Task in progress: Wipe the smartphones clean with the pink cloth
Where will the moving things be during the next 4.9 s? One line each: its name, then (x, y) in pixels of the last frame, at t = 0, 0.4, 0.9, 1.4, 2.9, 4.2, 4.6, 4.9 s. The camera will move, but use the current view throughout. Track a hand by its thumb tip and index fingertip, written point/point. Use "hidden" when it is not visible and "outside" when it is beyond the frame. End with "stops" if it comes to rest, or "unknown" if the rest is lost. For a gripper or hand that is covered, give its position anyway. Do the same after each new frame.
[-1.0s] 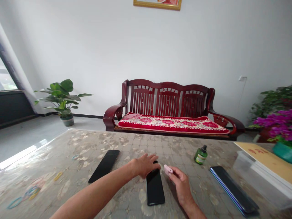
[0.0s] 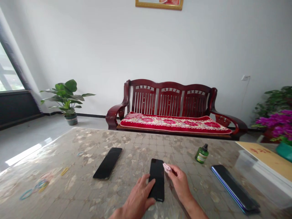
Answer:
small pink cloth: (167, 167) (159, 176) (159, 162) (156, 162) (152, 178) (159, 171) (157, 181) (154, 163)
left hand: (148, 203)/(155, 182) (152, 202)/(158, 185) (150, 202)/(159, 187) (151, 202)/(159, 189) (154, 200)/(154, 195) stops
right hand: (167, 169)/(165, 165) (165, 177)/(157, 177) (163, 164)/(158, 166) (160, 164)/(154, 168) (156, 180)/(153, 185) (163, 173)/(158, 176) (162, 183)/(158, 188) (157, 164)/(154, 168)

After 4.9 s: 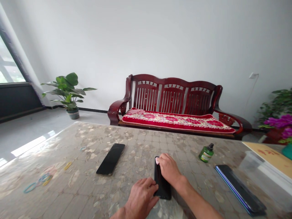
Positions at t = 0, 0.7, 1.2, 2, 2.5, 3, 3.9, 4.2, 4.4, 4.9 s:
dark blue smartphone: (162, 178) (161, 176) (162, 178) (155, 169) (154, 168) (153, 167) (157, 168) stops
small pink cloth: (157, 160) (157, 150) (158, 150) (165, 154) (158, 163) (154, 165) (171, 156) (172, 156) (171, 156) (167, 154)
left hand: (156, 196)/(158, 192) (155, 196)/(156, 176) (157, 197)/(154, 177) (144, 172)/(147, 172) (144, 172)/(148, 172) (145, 172)/(148, 172) (145, 173)/(148, 172) (145, 173)/(149, 172) (144, 173)/(149, 172) (147, 173)/(149, 171)
right hand: (160, 161)/(157, 165) (159, 150)/(156, 152) (161, 148)/(159, 150) (168, 157)/(164, 152) (163, 166)/(155, 161) (159, 169)/(151, 163) (174, 158)/(170, 153) (173, 157)/(169, 155) (173, 157)/(169, 156) (169, 156)/(164, 152)

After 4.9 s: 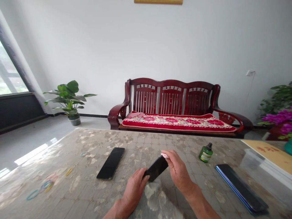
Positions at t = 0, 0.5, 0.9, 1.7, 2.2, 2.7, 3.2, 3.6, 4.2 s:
dark blue smartphone: (156, 168) (148, 175) (148, 173) (146, 171) (148, 172) (153, 172) (152, 172) (152, 175) (162, 180)
small pink cloth: (164, 155) (143, 164) (149, 161) (155, 161) (147, 165) (163, 165) (163, 161) (163, 158) (160, 155)
left hand: (147, 176)/(149, 174) (145, 169)/(147, 169) (145, 168)/(146, 171) (142, 167)/(143, 167) (144, 170)/(145, 168) (143, 173)/(143, 172) (143, 172)/(143, 172) (144, 179)/(147, 170) (156, 203)/(160, 180)
right hand: (167, 158)/(161, 154) (148, 166)/(140, 161) (153, 163)/(146, 158) (154, 163)/(151, 156) (151, 168)/(144, 165) (169, 167)/(160, 162) (166, 163)/(160, 157) (165, 159)/(161, 155) (162, 156)/(158, 153)

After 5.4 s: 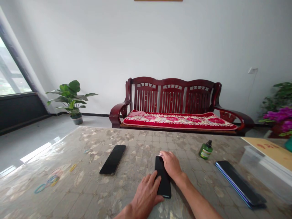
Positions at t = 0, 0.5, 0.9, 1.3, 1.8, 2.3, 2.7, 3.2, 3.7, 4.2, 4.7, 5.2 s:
dark blue smartphone: (163, 176) (163, 176) (163, 176) (157, 170) (153, 168) (153, 168) (153, 168) (157, 172) (160, 174) (162, 177) stops
small pink cloth: (161, 155) (164, 152) (164, 150) (162, 145) (155, 161) (159, 152) (164, 153) (161, 152) (159, 155) (161, 165) (160, 161) (159, 164)
left hand: (160, 202)/(161, 178) (160, 198)/(164, 180) (165, 204)/(165, 177) (149, 180)/(153, 173) (146, 174)/(149, 172) (145, 173)/(148, 170) (146, 173)/(146, 163) (148, 191)/(156, 172) (152, 194)/(158, 176) (157, 198)/(159, 180) (158, 196)/(162, 180) (157, 196)/(162, 179)
right hand: (163, 154)/(159, 154) (166, 151)/(161, 150) (166, 151)/(163, 152) (165, 145)/(161, 141) (157, 162)/(151, 158) (163, 155)/(158, 150) (166, 155)/(162, 153) (164, 155)/(160, 151) (161, 156)/(156, 154) (165, 167)/(158, 164) (163, 165)/(156, 162) (163, 166)/(156, 165)

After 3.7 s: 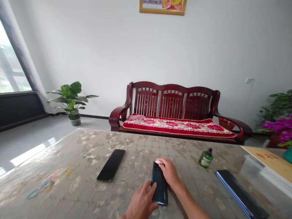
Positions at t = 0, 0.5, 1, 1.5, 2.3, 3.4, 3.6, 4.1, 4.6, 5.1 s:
small pink cloth: (159, 162) (161, 173) (160, 169) (160, 172) (162, 175) (157, 173) (157, 168) (163, 167) (163, 185) (160, 191)
left hand: (151, 205)/(158, 185) (156, 210)/(159, 190) (158, 208)/(161, 189) (156, 207)/(161, 189) (155, 207)/(162, 189) (160, 207)/(161, 197) (159, 207)/(160, 199) (160, 203)/(160, 200) (161, 201)/(161, 199) (160, 203)/(159, 203)
right hand: (161, 163)/(157, 161) (165, 175)/(158, 172) (163, 173)/(156, 170) (163, 174)/(156, 172) (166, 177)/(158, 175) (160, 175)/(156, 179) (160, 169)/(156, 174) (160, 171)/(159, 168) (166, 186)/(163, 193) (162, 192)/(160, 200)

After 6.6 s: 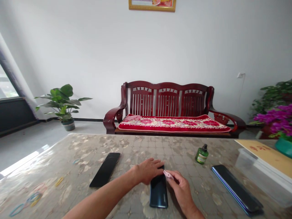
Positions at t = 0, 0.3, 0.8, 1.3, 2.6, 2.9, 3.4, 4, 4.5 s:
dark blue smartphone: (158, 186) (157, 185) (151, 180) (155, 188) (156, 187) (156, 187) (156, 187) (156, 186) (156, 184)
small pink cloth: (168, 175) (170, 173) (166, 174) (155, 161) (152, 170) (149, 175) (149, 174) (153, 174) (156, 165)
left hand: (151, 182)/(165, 173) (145, 183)/(157, 169) (142, 193)/(141, 176) outside/(152, 191) (152, 212)/(156, 192) (152, 212)/(157, 191) (153, 212)/(157, 193) (153, 212)/(156, 196) (152, 206)/(155, 192)
right hand: (167, 175)/(164, 172) (169, 174)/(167, 171) (166, 176)/(163, 173) (154, 161)/(152, 159) (156, 172)/(150, 173) (154, 176)/(148, 179) (153, 177)/(148, 180) (157, 176)/(152, 180) (158, 167)/(152, 167)

